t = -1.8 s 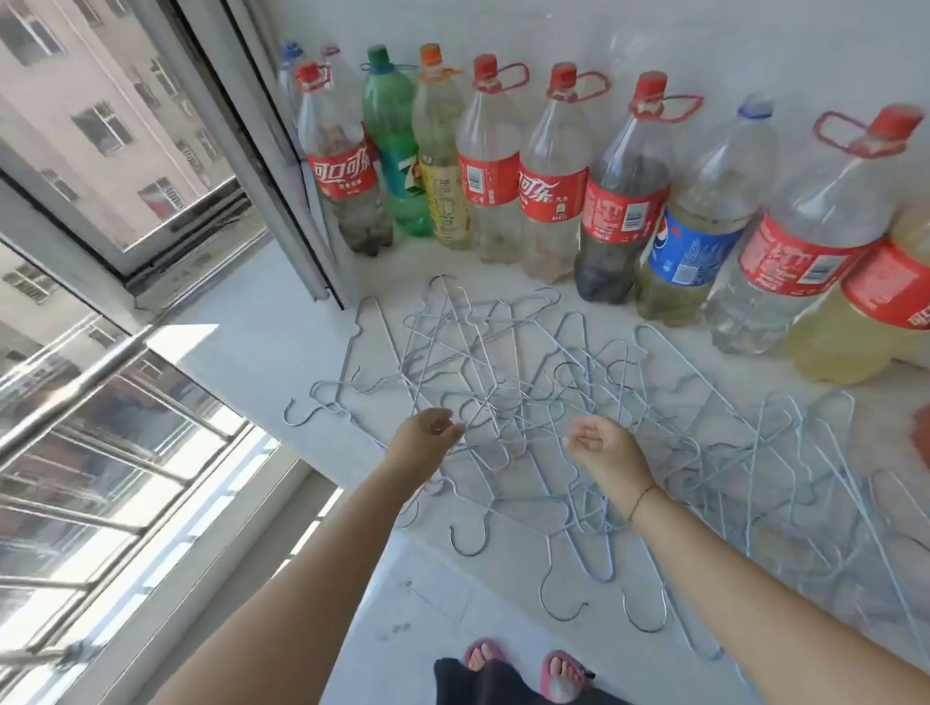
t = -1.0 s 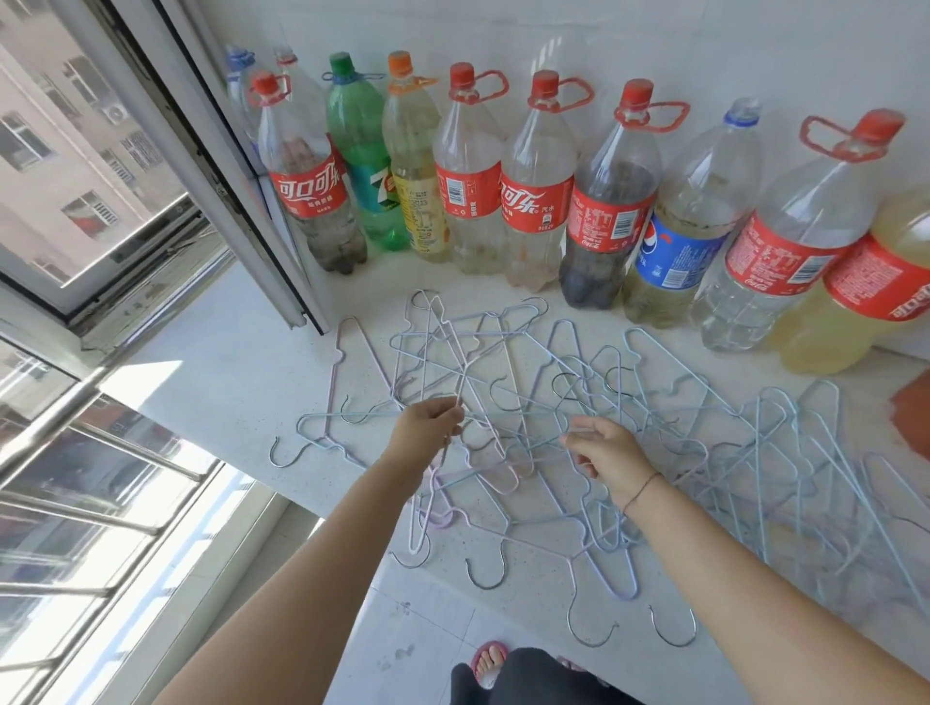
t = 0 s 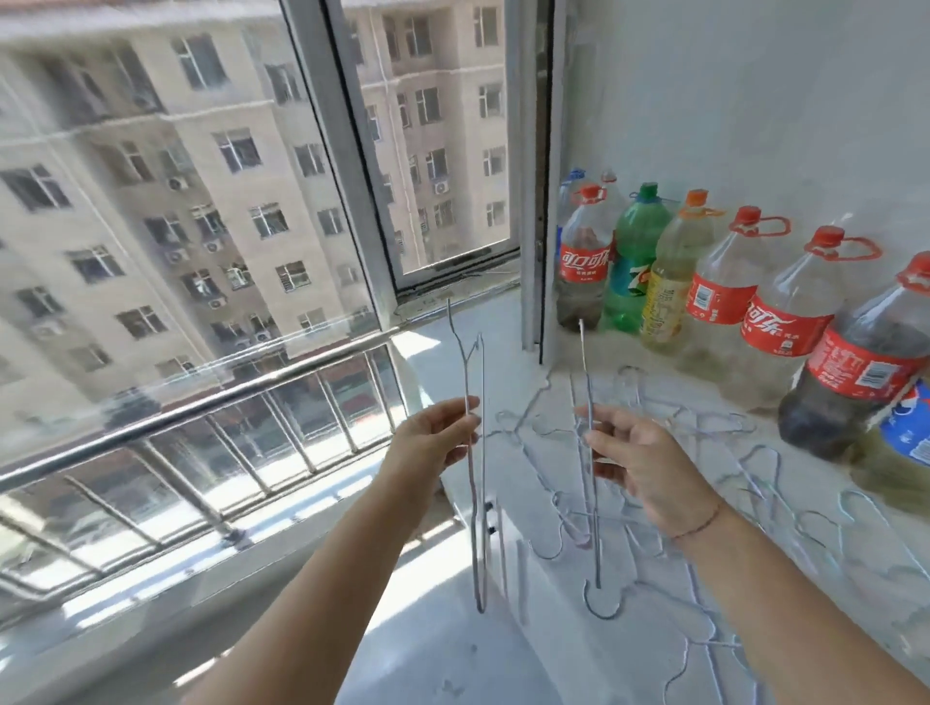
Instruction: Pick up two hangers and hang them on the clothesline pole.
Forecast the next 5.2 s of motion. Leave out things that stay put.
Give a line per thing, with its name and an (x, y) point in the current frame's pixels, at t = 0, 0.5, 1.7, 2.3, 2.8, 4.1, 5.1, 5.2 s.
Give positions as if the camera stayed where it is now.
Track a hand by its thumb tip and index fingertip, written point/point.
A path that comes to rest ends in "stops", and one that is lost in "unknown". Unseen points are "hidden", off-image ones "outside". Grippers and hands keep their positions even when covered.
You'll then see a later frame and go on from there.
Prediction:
pale pink wire hanger: (477, 472) outside hidden hidden hidden hidden hidden hidden
light blue wire hanger: (587, 458) (156, 644) hidden hidden hidden hidden hidden hidden
left hand: (478, 420)/(480, 402) outside unknown
right hand: (583, 433)/(569, 409) (137, 602)/(112, 577) unknown

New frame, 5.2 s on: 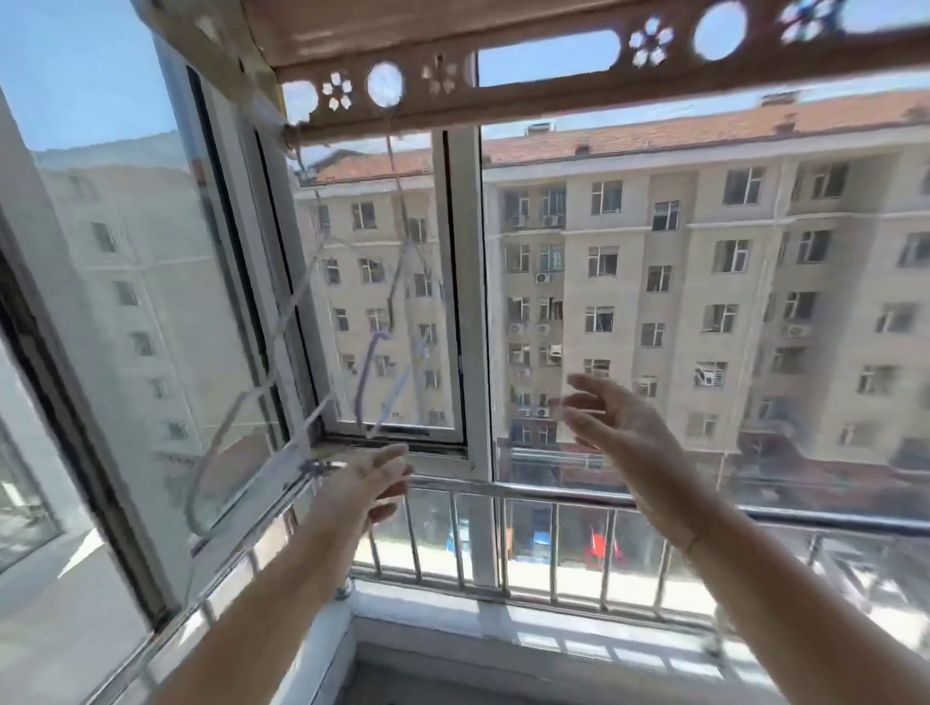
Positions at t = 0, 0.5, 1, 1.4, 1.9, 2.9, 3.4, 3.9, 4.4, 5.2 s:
left hand: (402, 463)/(413, 453) (872, 546)/(822, 494) outside outside unknown
right hand: (560, 414)/(561, 375) outside outside unknown

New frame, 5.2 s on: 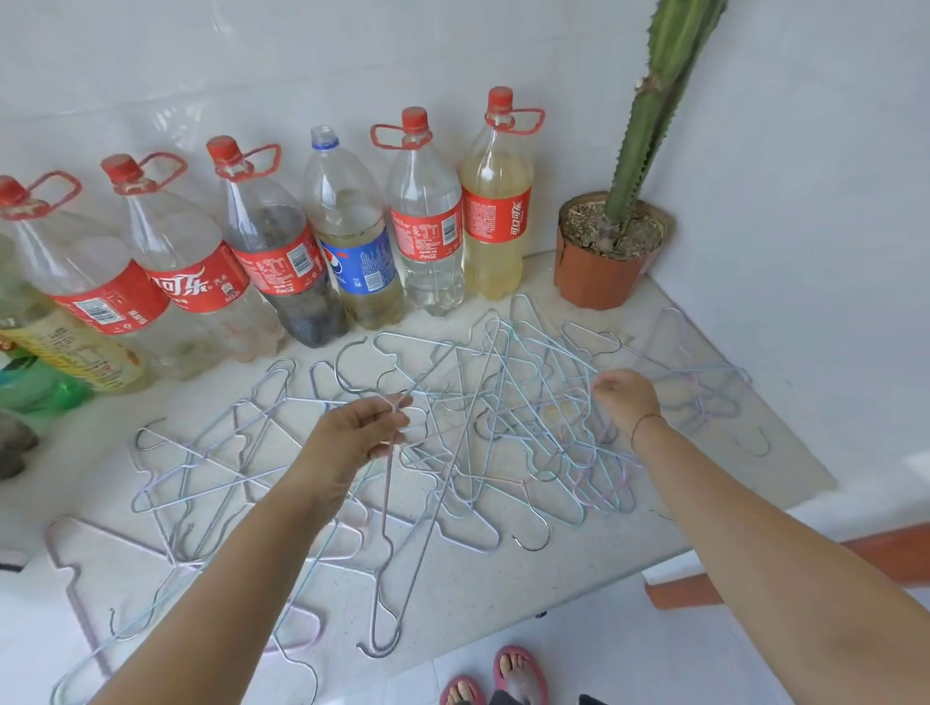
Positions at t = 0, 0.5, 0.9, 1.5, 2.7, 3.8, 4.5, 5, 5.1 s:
lilac wire hanger: (418, 487) (422, 458) (420, 465) (384, 487) hidden hidden hidden hidden hidden
pale teal wire hanger: (545, 390) (548, 394) (545, 403) (562, 458) outside hidden hidden hidden hidden
left hand: (404, 418)/(409, 416) (421, 390)/(428, 388) (430, 388)/(434, 390) (382, 400)/(389, 399) unknown
right hand: (594, 391)/(594, 396) (575, 448)/(574, 439) (587, 418)/(585, 413) (521, 375)/(506, 374) unknown

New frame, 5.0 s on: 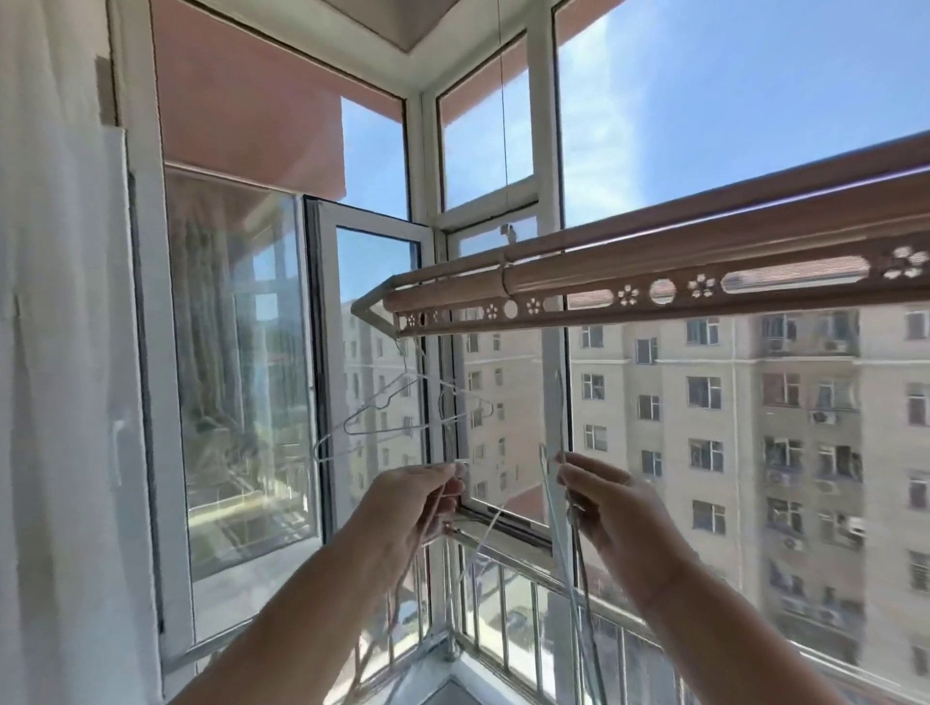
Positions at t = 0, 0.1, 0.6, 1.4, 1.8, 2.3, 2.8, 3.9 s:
lilac wire hanger: (424, 581) (424, 549) (425, 463) (444, 444) (452, 443) (422, 429) hidden hidden
pale teal wire hanger: (574, 581) (554, 543) (506, 458) (519, 454) (534, 466) (531, 453) hidden hidden
left hand: (448, 476)/(466, 483) (445, 452)/(460, 460) (435, 386)/(448, 386) (451, 380)/(461, 380) (440, 405)/(454, 409) (519, 572)/(532, 571) outside unknown
right hand: (558, 478)/(549, 461) (541, 449)/(533, 433) (490, 378)/(489, 367) (501, 383)/(501, 376) (523, 388)/(515, 394) (608, 594)/(631, 586) outside unknown

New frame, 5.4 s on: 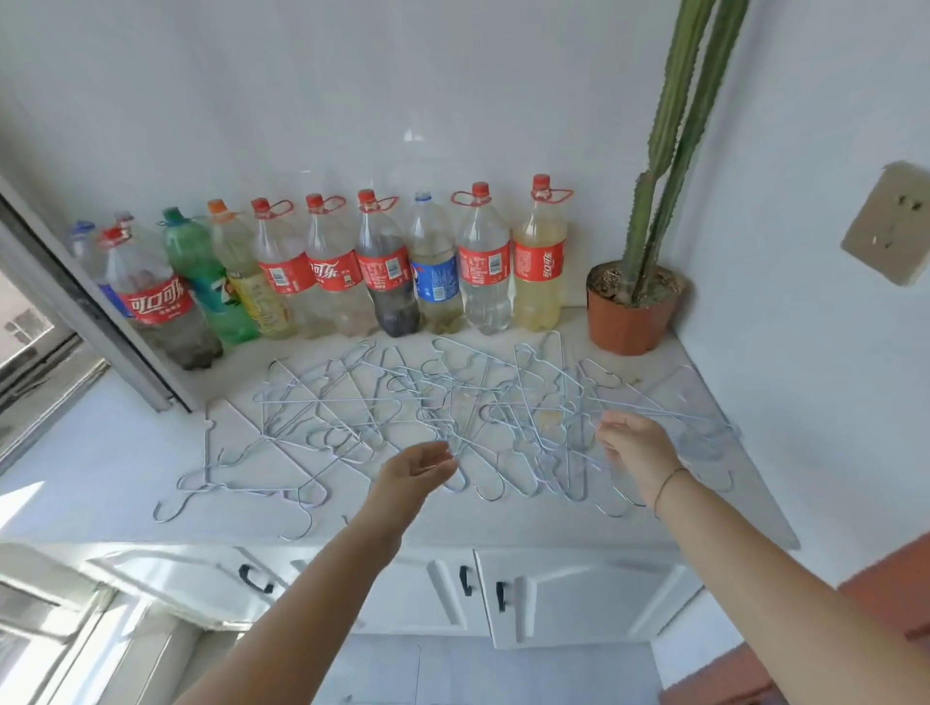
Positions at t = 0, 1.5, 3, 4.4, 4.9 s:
pale blue wire hanger: hidden (488, 369) (352, 403) hidden hidden
gray-green wire hanger: hidden (550, 377) (444, 403) hidden hidden
left hand: (455, 464)/(452, 444) (507, 373)/(510, 371) (340, 364)/(347, 356) unknown
right hand: (597, 429)/(597, 415) (543, 371)/(543, 367) (438, 368)/(434, 371) unknown

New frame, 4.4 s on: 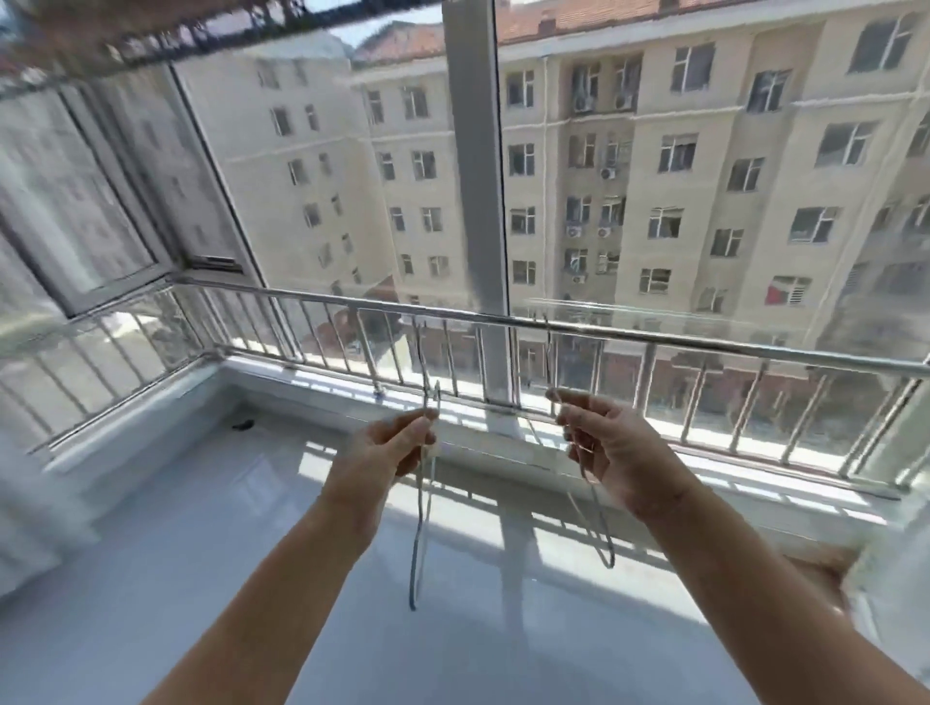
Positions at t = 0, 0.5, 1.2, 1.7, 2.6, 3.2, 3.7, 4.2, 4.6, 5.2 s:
pale blue wire hanger: (424, 494) (168, 464) (42, 346) (52, 268) (121, 177) (143, 181) (147, 168) (147, 168) hidden hidden
gray-green wire hanger: (571, 472) (233, 404) (57, 291) (24, 211) (65, 148) (61, 155) (69, 154) (69, 154) hidden hidden
left hand: (426, 425)/(439, 416) (116, 401)/(126, 389) outside outside (42, 123)/(46, 120) (63, 132)/(72, 132) (98, 197)/(105, 201) (156, 258)/(192, 247) (218, 304)/(264, 289) (351, 392)/(410, 381)
right hand: (556, 413)/(547, 395) (237, 369)/(223, 355) (49, 263)/(48, 259) (37, 187)/(31, 179) (81, 122)/(84, 116) (85, 131)/(91, 127) (132, 191)/(134, 190) (171, 253)/(216, 244) (250, 317)/(282, 301) (374, 432)/(421, 440)

